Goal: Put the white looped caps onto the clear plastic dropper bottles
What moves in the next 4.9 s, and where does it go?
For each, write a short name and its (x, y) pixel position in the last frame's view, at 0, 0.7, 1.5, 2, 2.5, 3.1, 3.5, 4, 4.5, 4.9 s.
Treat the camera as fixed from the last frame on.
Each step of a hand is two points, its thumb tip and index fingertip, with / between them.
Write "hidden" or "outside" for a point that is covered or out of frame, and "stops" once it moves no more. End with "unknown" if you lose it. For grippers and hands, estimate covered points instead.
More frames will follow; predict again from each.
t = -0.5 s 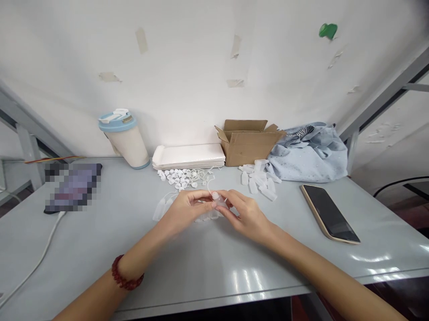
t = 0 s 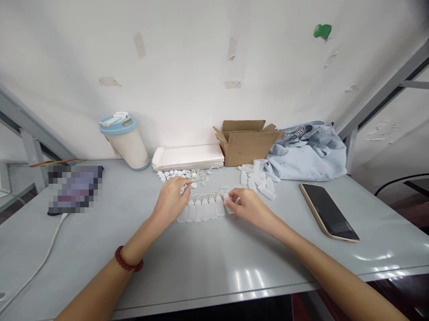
clear plastic dropper bottle: hidden (244, 178) (240, 180) (216, 193) (219, 190) (216, 193) (219, 193) (224, 188) (225, 193) (229, 201)
white looped cap: hidden hidden (186, 170) (201, 183) (204, 184) (210, 186) (214, 189) (219, 184) (222, 182) (228, 190)
left hand: (190, 186)/(194, 185) (204, 182)/(208, 185) (187, 170)/(186, 168) (203, 184)/(203, 183) (206, 184)/(204, 184) (210, 189)/(212, 187) (213, 192)/(221, 192) (215, 194)/(219, 187) (226, 202)/(225, 182) (231, 208)/(234, 188)
right hand: (227, 201)/(228, 203) (245, 179)/(242, 176) (241, 181)/(237, 178) (224, 200)/(225, 203) (225, 198)/(226, 199) (223, 202)/(224, 201) (222, 202)/(219, 185) (226, 197)/(221, 184) (228, 190)/(222, 183) (228, 194)/(227, 197)

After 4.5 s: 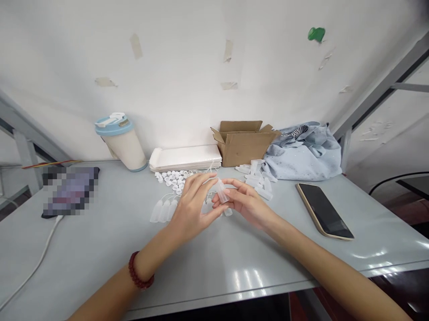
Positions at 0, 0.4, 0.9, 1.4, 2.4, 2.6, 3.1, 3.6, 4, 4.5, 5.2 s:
clear plastic dropper bottle: (222, 193) (227, 201) (232, 207) stops
white looped cap: (219, 183) (226, 190) (230, 198) stops
clear plastic dropper bottle: hidden hidden hidden hidden hidden hidden hidden hidden (240, 185) (235, 181) (223, 187)
white looped cap: hidden hidden hidden hidden hidden hidden hidden hidden hidden (193, 175) (217, 185)
left hand: (224, 203)/(222, 182) (228, 209)/(231, 188) (233, 214)/(235, 203) (230, 212)/(231, 200) (198, 183)/(197, 178) (191, 179)/(191, 175) (189, 179)/(188, 175) (188, 181)/(192, 177) (190, 190)/(200, 192) (190, 179)/(199, 169) (211, 196)/(224, 183)
right hand: (225, 190)/(219, 183) (225, 194)/(225, 197) (234, 203)/(238, 210) (232, 200)/(231, 205) (235, 201)/(233, 204) (235, 201)/(233, 204) (234, 201)/(232, 203) (239, 189)/(237, 190) (245, 188)/(243, 187) (238, 186)/(238, 179) (224, 193)/(222, 186)

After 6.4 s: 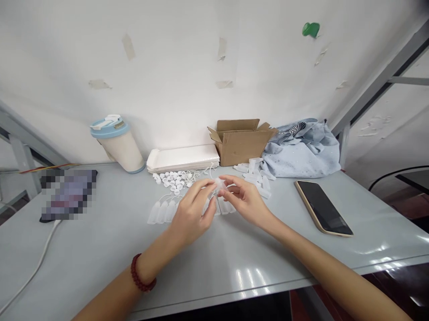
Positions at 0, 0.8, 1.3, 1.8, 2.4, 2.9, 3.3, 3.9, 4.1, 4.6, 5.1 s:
clear plastic dropper bottle: (218, 187) (175, 236) (142, 255) stops
white looped cap: (219, 182) (178, 222) (153, 237) stops
clear plastic dropper bottle: hidden hidden hidden hidden (246, 176) (251, 182) (249, 184) (218, 189) (215, 192) (213, 197) (215, 201)
white looped cap: hidden hidden hidden hidden hidden hidden (188, 178) (203, 190) (204, 192) (204, 193) (206, 200)
left hand: (212, 198)/(221, 186) (176, 246)/(181, 215) (146, 262)/(157, 237) (147, 254)/(156, 225) (191, 187)/(194, 186) (194, 195)/(197, 191) (187, 182)/(194, 180) (200, 194)/(202, 193) (203, 196)/(205, 195) (203, 195)/(207, 193) (206, 199)/(204, 199)
right hand: (222, 190)/(218, 179) (219, 192)/(220, 188) (225, 183)/(226, 181) (230, 178)/(231, 177) (244, 175)/(240, 174) (251, 186)/(246, 178) (250, 185)/(245, 184) (221, 193)/(221, 186) (219, 197)/(218, 190) (216, 204)/(215, 197) (215, 208)/(210, 200)

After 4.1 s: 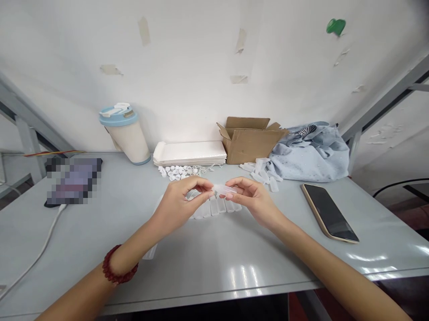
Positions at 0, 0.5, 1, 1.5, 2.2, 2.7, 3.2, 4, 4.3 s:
clear plastic dropper bottle: (225, 189) (223, 194) (225, 198) (224, 202) (226, 199) (225, 194) (223, 202) (177, 255) (163, 249)
white looped cap: (213, 188) (213, 189) (215, 196) (215, 198) (219, 197) (221, 190) (204, 209) (180, 237) (167, 231)
left hand: (212, 192)/(214, 191) (213, 191)/(216, 189) (215, 195)/(213, 195) (217, 199)/(217, 198) (215, 199)/(219, 186) (217, 203)/(224, 199) (223, 212)/(224, 199) (172, 262)/(182, 234) (159, 257)/(171, 232)
right hand: (228, 194)/(227, 187) (226, 201)/(224, 194) (224, 205)/(219, 196) (224, 207)/(217, 199) (221, 203)/(218, 193) (224, 198)/(225, 191) (220, 201)/(227, 198) (216, 211)/(218, 214) (219, 205)/(220, 208)

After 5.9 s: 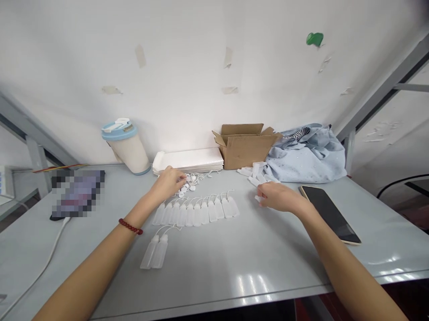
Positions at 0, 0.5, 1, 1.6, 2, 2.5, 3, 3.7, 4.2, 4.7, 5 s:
clear plastic dropper bottle: (259, 198) (238, 185) (211, 195) (213, 196) (215, 196) (218, 199) (216, 204) (217, 207) (218, 205) (218, 213) (218, 214)
white looped cap: (184, 178) (182, 173) (207, 193) (208, 195) (208, 196) (212, 199) (214, 201) stops
left hand: (186, 180)/(188, 182) (186, 174)/(185, 175) (209, 193)/(207, 194) (208, 195)/(207, 199) (208, 195)/(208, 199) (211, 201)/(209, 203) (215, 204)/(213, 209) (214, 206)/(216, 206) (216, 204)/(216, 209) (220, 219)/(218, 206) (217, 218)/(216, 208)
right hand: (265, 202)/(262, 201) (239, 188)/(237, 185) (225, 200)/(219, 193) (224, 204)/(219, 195) (225, 201)/(221, 192) (224, 205)/(219, 193) (222, 210)/(214, 199) (221, 212)/(216, 203) (220, 209)/(218, 201) (218, 205)/(214, 204) (217, 206)/(214, 204)

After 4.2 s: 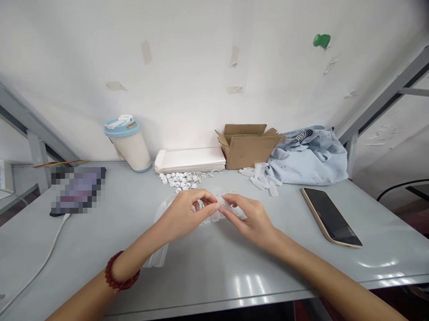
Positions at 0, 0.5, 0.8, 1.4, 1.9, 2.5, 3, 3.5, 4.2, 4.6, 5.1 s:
clear plastic dropper bottle: (223, 204) (222, 212) (222, 214) (179, 267) (170, 254) stops
white looped cap: (219, 201) (220, 202) (219, 202) (181, 247) (173, 237) stops
clear plastic dropper bottle: hidden hidden hidden hidden hidden hidden (251, 177) (251, 181) (240, 182) (237, 184) (234, 188)
left hand: (219, 204)/(218, 209) (223, 218)/(221, 206) (220, 217)/(219, 208) (172, 274)/(185, 252) (161, 264)/(177, 241) (178, 197)/(182, 193) (181, 187)/(191, 183) (179, 183)/(188, 172) (186, 179)/(188, 182) (182, 173)/(185, 176) (187, 175)/(190, 180)
right hand: (224, 209)/(221, 201) (222, 204)/(217, 204) (220, 206)/(217, 204) (200, 278)/(188, 259) (201, 278)/(189, 260) (214, 227)/(208, 225) (254, 180)/(246, 176) (256, 185)/(247, 181) (243, 187)/(234, 179) (240, 188)/(231, 180) (237, 192)/(228, 182)

